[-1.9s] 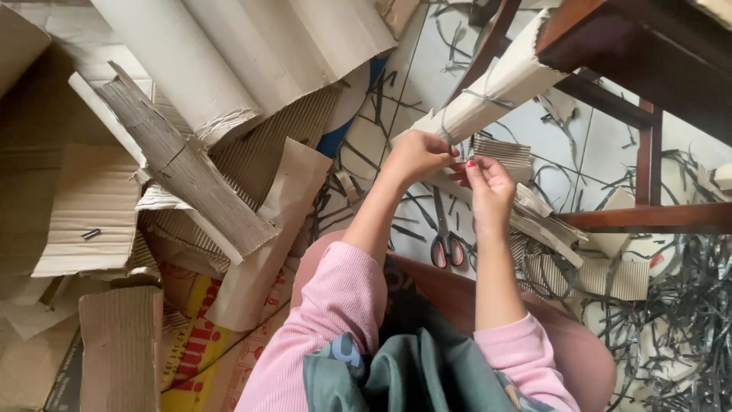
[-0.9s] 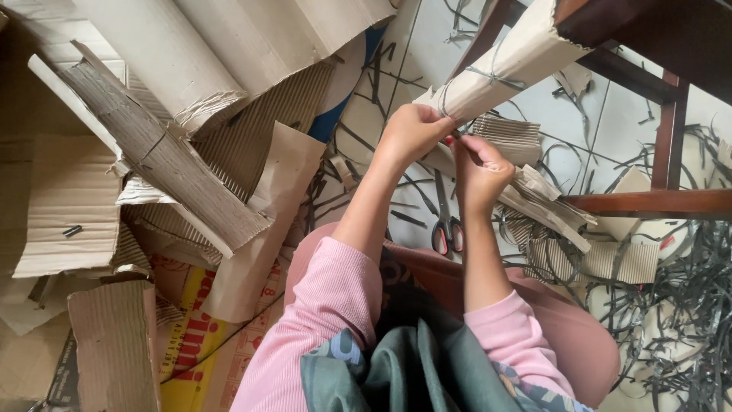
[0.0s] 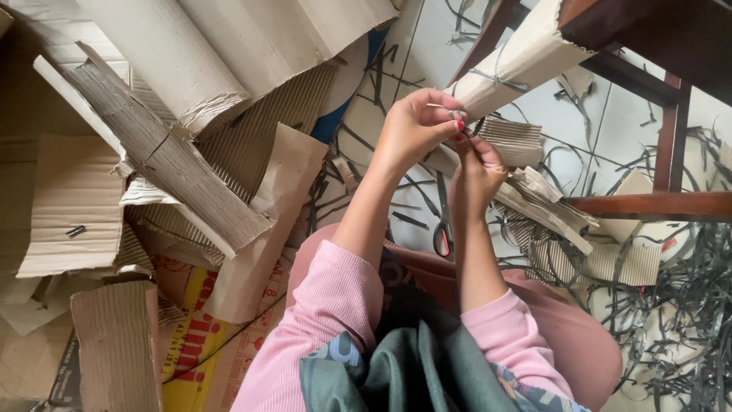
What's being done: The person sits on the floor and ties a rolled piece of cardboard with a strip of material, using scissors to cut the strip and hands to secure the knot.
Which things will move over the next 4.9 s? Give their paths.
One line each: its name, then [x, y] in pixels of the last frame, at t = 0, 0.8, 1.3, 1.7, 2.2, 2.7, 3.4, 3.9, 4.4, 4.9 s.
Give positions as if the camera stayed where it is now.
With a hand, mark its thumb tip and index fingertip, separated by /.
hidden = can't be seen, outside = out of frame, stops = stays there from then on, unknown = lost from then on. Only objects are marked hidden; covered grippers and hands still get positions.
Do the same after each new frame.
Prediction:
gray plastic tie strip: [462, 124] [459, 133] [455, 124] [443, 129] [446, 126] [456, 118] [453, 123] [454, 134] [452, 124] [448, 120]
left hand: [463, 130]/[465, 106] [456, 131]/[457, 121] [440, 101]/[440, 102] [443, 92]/[441, 96] [437, 82]/[443, 95] [443, 75]/[445, 85] [448, 108]/[446, 105] [448, 125]/[453, 126] [453, 124]/[455, 124] [439, 129]/[439, 96]
right hand: [458, 132]/[462, 130] [445, 139]/[448, 138] [464, 145]/[464, 138] [443, 152]/[435, 159] [456, 144]/[453, 151] [471, 153]/[458, 148] [459, 138]/[452, 140] [458, 144]/[459, 135] [458, 123]/[448, 130] [455, 129]/[452, 124]

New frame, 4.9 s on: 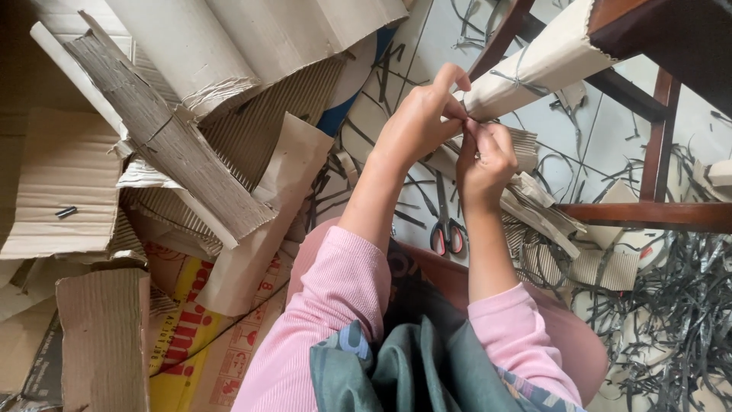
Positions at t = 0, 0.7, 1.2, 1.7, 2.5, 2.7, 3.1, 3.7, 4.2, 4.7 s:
black and red scissors: [443, 220] [443, 220] [443, 220] [443, 220] [443, 220] [444, 222] [443, 221] [475, 210] [463, 167] [470, 181]
gray plastic tie strip: [465, 117] [460, 122] [466, 120] [464, 129] [458, 134] [469, 128] [473, 124] [455, 110] [456, 110] [467, 108]
left hand: [455, 125]/[461, 92] [454, 120]/[455, 126] [441, 86]/[457, 89] [450, 116]/[456, 120] [464, 123]/[462, 134] [465, 127]/[463, 140] [468, 124]/[465, 137] [438, 111]/[436, 129] [435, 112]/[442, 120] [414, 114]/[430, 123]
right hand: [471, 126]/[467, 121] [460, 129]/[462, 129] [475, 143]/[477, 150] [469, 148]/[470, 153] [476, 241]/[476, 236] [448, 243]/[467, 241] [432, 247]/[450, 241] [481, 253]/[464, 233] [494, 198]/[451, 207] [495, 201]/[472, 225]

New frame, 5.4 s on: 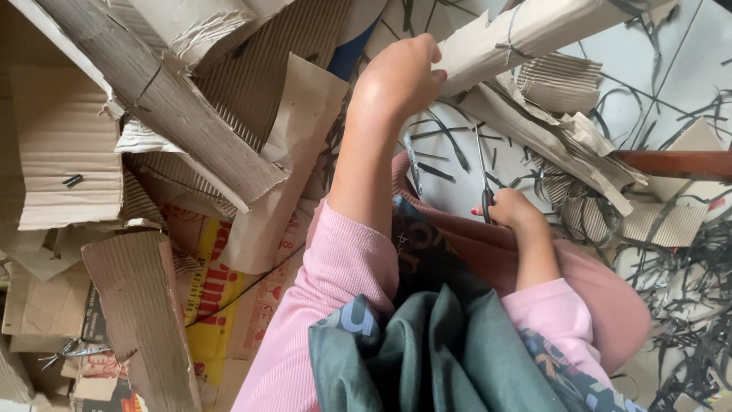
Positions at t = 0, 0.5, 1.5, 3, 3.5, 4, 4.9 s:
gray plastic tie strip: [409, 143] [411, 155] [592, 141] [588, 146] [589, 150] [590, 150] [581, 162]
left hand: [438, 73]/[431, 59] [432, 71]/[430, 55] [586, 166]/[597, 155] [580, 167]/[573, 156] [589, 166]/[582, 154] [583, 165]/[584, 157] [582, 162]/[582, 153]
right hand: [470, 213]/[491, 219] [446, 169]/[443, 164] [537, 183]/[546, 179] [571, 159]/[578, 161] [565, 163]/[573, 164] [571, 161]/[575, 163] [578, 164]/[581, 164]

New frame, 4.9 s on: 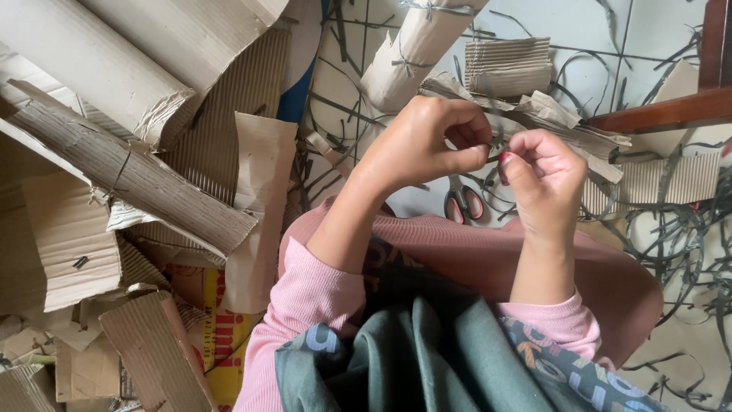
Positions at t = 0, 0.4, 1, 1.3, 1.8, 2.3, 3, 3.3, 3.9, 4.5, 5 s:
gray plastic tie strip: [496, 153] [498, 135] [456, 99] [472, 117] [482, 142] [447, 140] [494, 110] [470, 91] [457, 60] [370, 57] [426, 98]
left hand: [484, 156]/[484, 147] [470, 128]/[474, 122] [364, 132]/[374, 136] [358, 133]/[373, 141] [454, 156]/[454, 157] [435, 140]/[431, 144] [425, 89]/[395, 65] [422, 89]/[390, 68] [380, 79]/[366, 59] [371, 52]/[364, 50] [363, 84]/[369, 80]
right hand: [504, 153]/[506, 153] [545, 154]/[546, 152] [522, 122]/[520, 119] [571, 121]/[574, 113] [503, 140]/[506, 132] [456, 151]/[449, 146] [526, 120]/[526, 122] [486, 100]/[485, 98] [460, 55]/[464, 64] [458, 60]/[445, 61] [435, 103]/[432, 100]

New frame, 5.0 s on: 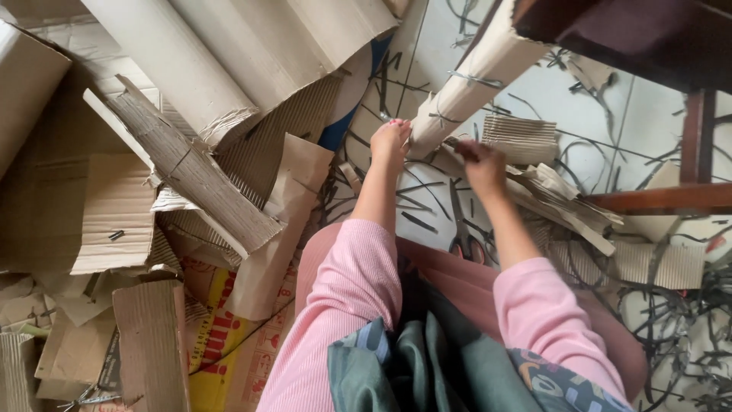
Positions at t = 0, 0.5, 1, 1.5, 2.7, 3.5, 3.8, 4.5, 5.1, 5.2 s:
gray plastic tie strip: [448, 143] [435, 152] [430, 145] [426, 141] [419, 138] [419, 141] [415, 134] [413, 128] [415, 137] [415, 139]
left hand: [397, 122]/[401, 121] [420, 144]/[429, 145] [420, 144]/[429, 143] [420, 151]/[429, 144] [400, 132]/[400, 116] [396, 122]/[397, 112] [400, 117]/[398, 110] [413, 126]/[409, 122] [420, 134]/[421, 130] [417, 137]/[418, 133]
right hand: [456, 147]/[454, 144] [440, 154]/[440, 155] [421, 156]/[425, 155] [427, 138]/[432, 138] [433, 151]/[430, 150] [450, 163]/[430, 156] [418, 160]/[421, 167] [418, 163]/[422, 168] [418, 163]/[414, 169] [416, 161]/[415, 164]

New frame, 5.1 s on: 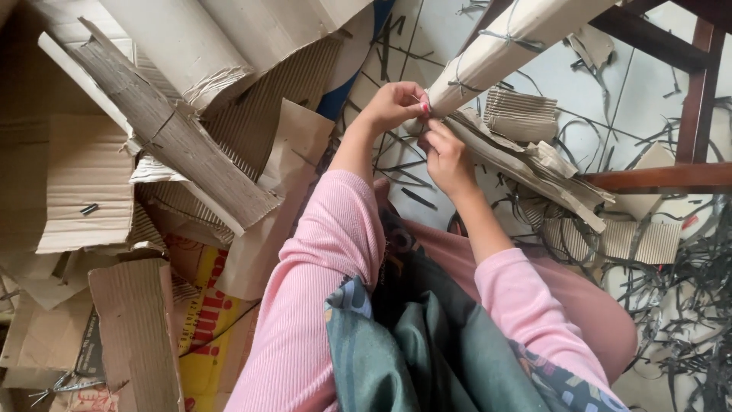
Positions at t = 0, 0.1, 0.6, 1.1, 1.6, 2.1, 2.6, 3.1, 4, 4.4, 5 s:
left hand: [430, 109]/[431, 105] [428, 112]/[429, 108] [425, 119]/[427, 117] [426, 115]/[424, 122] [419, 110]/[407, 118] [434, 109]/[418, 124] [426, 115]/[416, 123] [423, 109]/[419, 122] [421, 111]/[417, 122] [422, 110]/[415, 117] [411, 106]/[420, 107]
right hand: [427, 140]/[423, 146] [427, 138]/[425, 141] [432, 119]/[427, 117] [431, 116]/[430, 106] [429, 117]/[425, 110] [429, 116]/[426, 116] [430, 116]/[431, 113] [428, 123]/[429, 122] [424, 117]/[425, 114] stops

